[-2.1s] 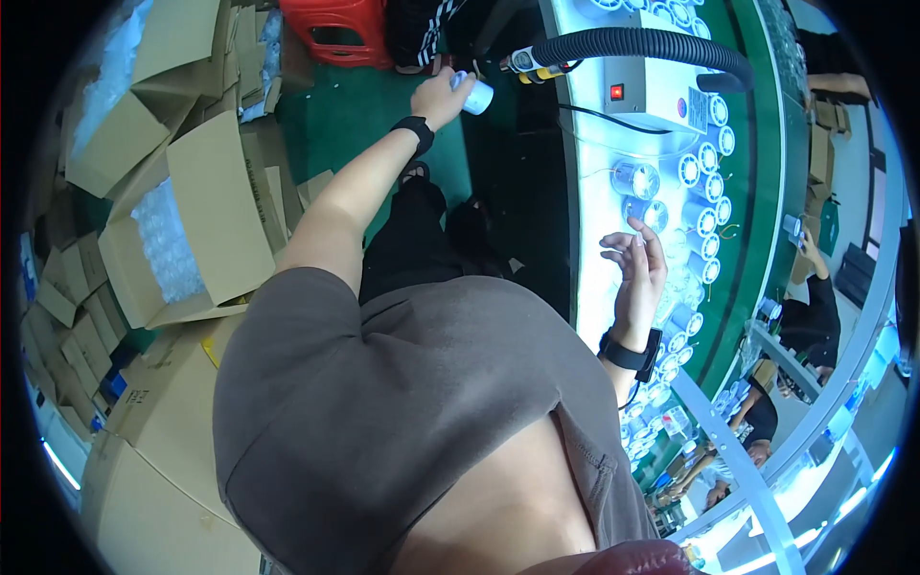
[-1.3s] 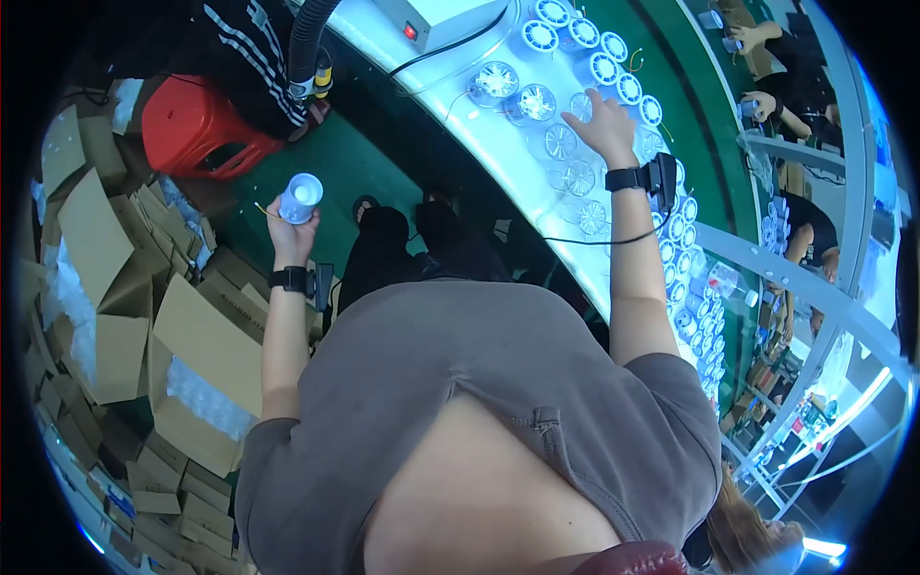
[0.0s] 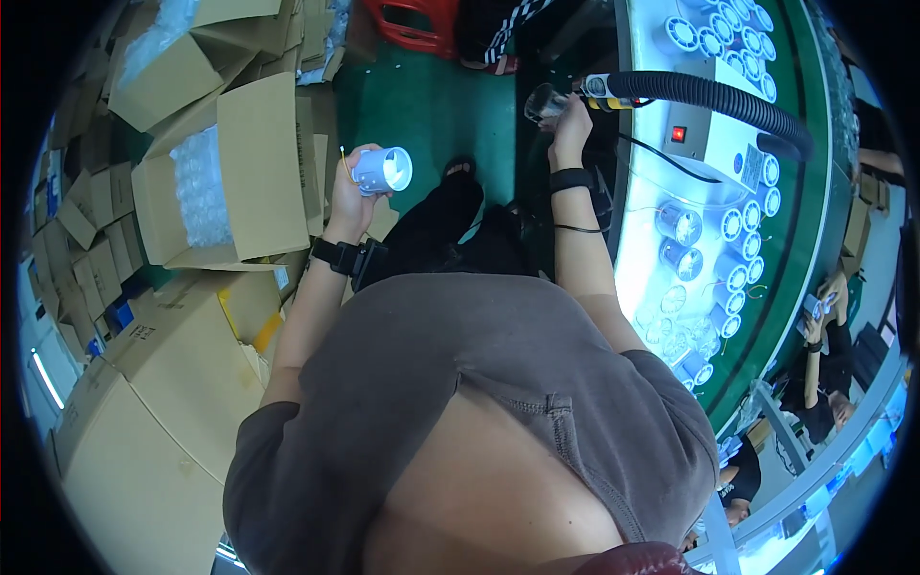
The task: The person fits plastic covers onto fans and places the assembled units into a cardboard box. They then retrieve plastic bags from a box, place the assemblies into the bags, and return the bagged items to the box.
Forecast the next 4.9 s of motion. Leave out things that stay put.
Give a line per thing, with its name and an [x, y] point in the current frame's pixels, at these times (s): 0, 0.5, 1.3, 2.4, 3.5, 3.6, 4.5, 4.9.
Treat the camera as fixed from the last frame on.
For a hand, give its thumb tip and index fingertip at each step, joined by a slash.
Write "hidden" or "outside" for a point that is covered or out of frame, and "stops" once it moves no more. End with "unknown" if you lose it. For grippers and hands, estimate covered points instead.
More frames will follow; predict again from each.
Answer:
white cylindrical fan: [381, 171] [484, 166] [587, 210] [605, 221] [627, 268] [627, 268] [621, 269] [620, 275]
clear plastic cover: [545, 105] [583, 197] [648, 251] [637, 239] [631, 272] [631, 272] [626, 274] [624, 281]
left hand: [355, 152]/[380, 149] [455, 133]/[486, 139] [593, 243]/[598, 170] [608, 240]/[618, 178] [619, 215]/[641, 219] [618, 215]/[641, 219] [617, 216]/[651, 220] [634, 225]/[662, 224]
right hand: [574, 96]/[555, 98] [616, 191]/[576, 174] [662, 262]/[664, 208] [644, 267]/[648, 208] [631, 294]/[658, 229] [631, 297]/[658, 231] [614, 297]/[652, 237] [618, 294]/[645, 251]

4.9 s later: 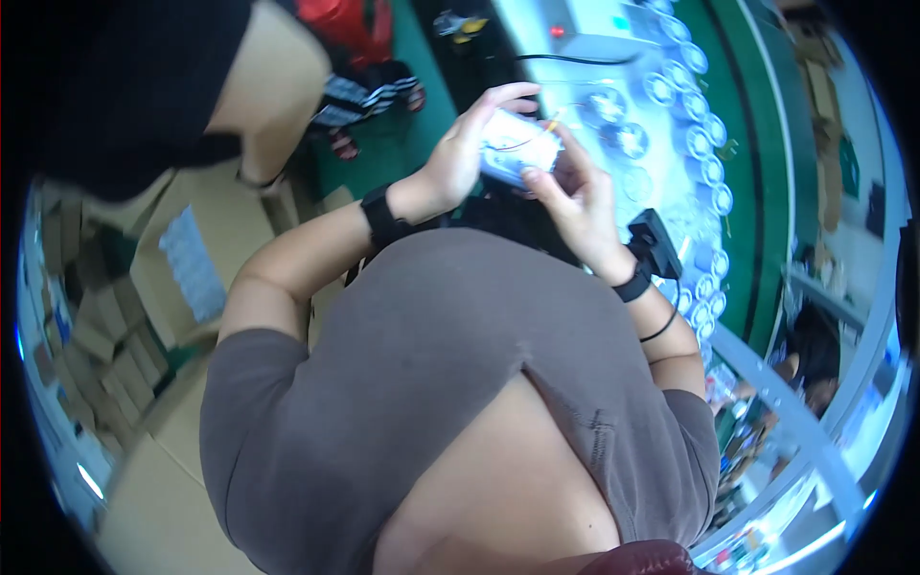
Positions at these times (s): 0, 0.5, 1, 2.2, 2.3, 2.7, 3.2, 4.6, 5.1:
white cylindrical fan: [517, 149] [671, 163] [662, 159] stops
clear plastic cover: [523, 152] [672, 163] [665, 158] stops
white cylindrical fan: [696, 142] [696, 142] [697, 143] [429, 88] [428, 84] [422, 75] [431, 76] [323, 190] [319, 187]
clear plastic cover: hidden [635, 186] [635, 186] [635, 186] [635, 186] [635, 186] [635, 186] [452, 66] [441, 74]
left hand: [489, 90]/[539, 89] [520, 78]/[537, 96] [551, 73]/[563, 85] [400, 71]/[440, 84] [407, 73]/[440, 80] [408, 73]/[431, 75] [445, 73]/[418, 52] [290, 180]/[317, 172] [288, 177]/[314, 170]
right hand: [529, 170]/[544, 126] [667, 157]/[689, 146] [687, 142]/[717, 144] [478, 77]/[469, 68] [492, 86]/[481, 80] [564, 144]/[548, 144] [565, 151]/[547, 150] [462, 65]/[435, 71] [453, 55]/[449, 60]

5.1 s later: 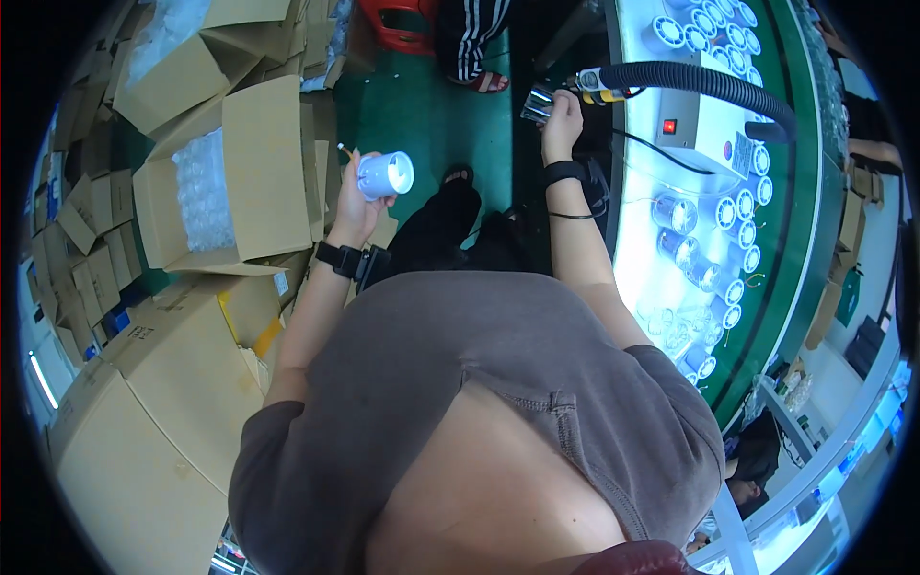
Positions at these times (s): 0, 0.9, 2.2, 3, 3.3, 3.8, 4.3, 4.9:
white cylindrical fan: [384, 175] [541, 181] [559, 196] [570, 213] [566, 222] [627, 263] [677, 293] [677, 297]
clear plastic cover: [540, 105] [594, 215] [571, 200] [576, 215] [572, 225] [630, 267] [679, 294] [680, 298]
white cylindrical fan: [730, 289] [730, 289] [730, 289] [730, 289] [730, 289] [730, 289] [730, 289] [751, 303]
left hand: [354, 153]/[383, 154] [553, 187]/[536, 142] [518, 145]/[556, 147] [539, 161]/[572, 154] [541, 175]/[583, 164] [593, 186]/[608, 192] [643, 196]/[645, 203] [680, 243]/[677, 236]
right hand: [563, 95]/[553, 95] [599, 220]/[610, 180] [588, 224]/[594, 163] [589, 238]/[602, 178] [576, 251]/[597, 187] [636, 290]/[659, 257] [674, 296]/[696, 293] [736, 300]/[753, 294]

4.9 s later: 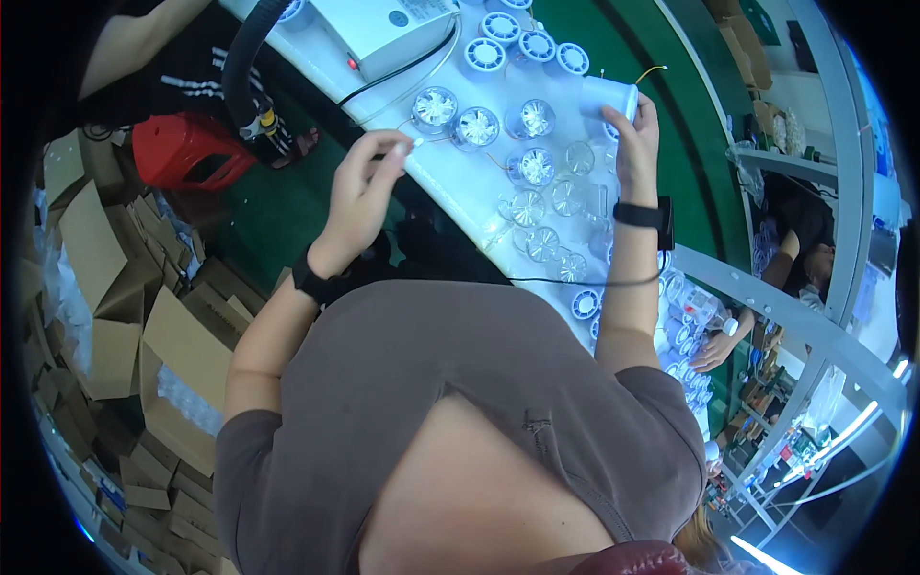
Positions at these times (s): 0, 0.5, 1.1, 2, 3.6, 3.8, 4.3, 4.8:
white cylindrical fan: [609, 99] [348, 189] [288, 141] [257, 193] [218, 290] [227, 270] [260, 223] [257, 220]
clear plastic cover: [576, 158] [576, 158] [576, 158] [576, 158] [306, 151] [310, 171] [342, 175] [312, 189]
left hand: [400, 148]/[410, 140] [338, 183]/[353, 175] [271, 146]/[294, 139] [238, 193]/[255, 184] [188, 295]/[201, 267] [191, 276]/[209, 251] [250, 208]/[252, 198] [263, 212]/[243, 199]
right hand: [588, 113]/[610, 88] [352, 200]/[322, 132] [364, 211]/[358, 184] [584, 164]/[616, 159] [294, 135]/[297, 134] [296, 158]/[296, 157] [335, 150]/[319, 146] [292, 210]/[292, 164]

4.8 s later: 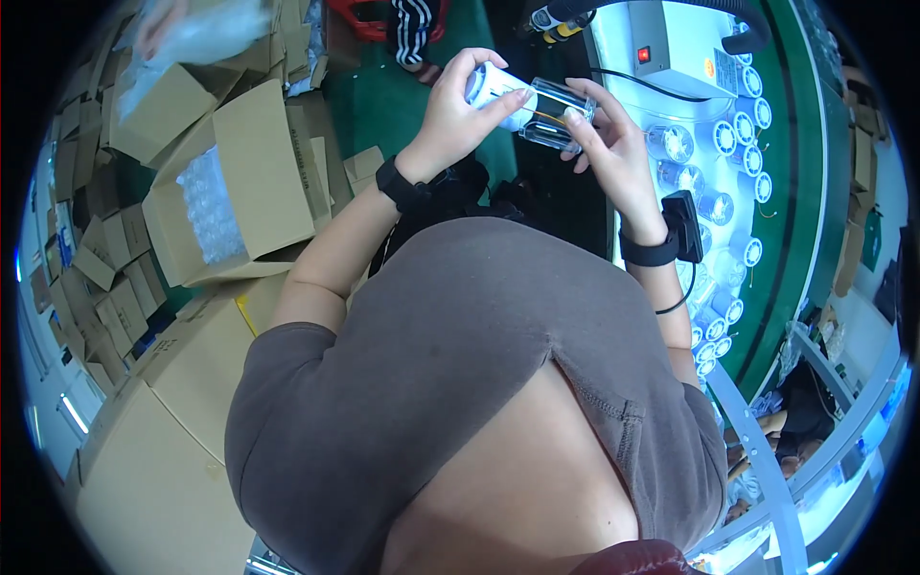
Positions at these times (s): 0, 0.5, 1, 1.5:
white cylindrical fan: [502, 96] [493, 100] [525, 106] [530, 116]
clear plastic cover: [558, 116] [544, 116] [538, 114] [536, 119]
left hand: [520, 97]/[500, 68] [508, 98]/[496, 64] [489, 78]/[516, 58] [463, 77]/[530, 62]
right hand: [564, 124]/[574, 86] [574, 117]/[550, 95] [560, 142]/[564, 85] [551, 154]/[562, 92]

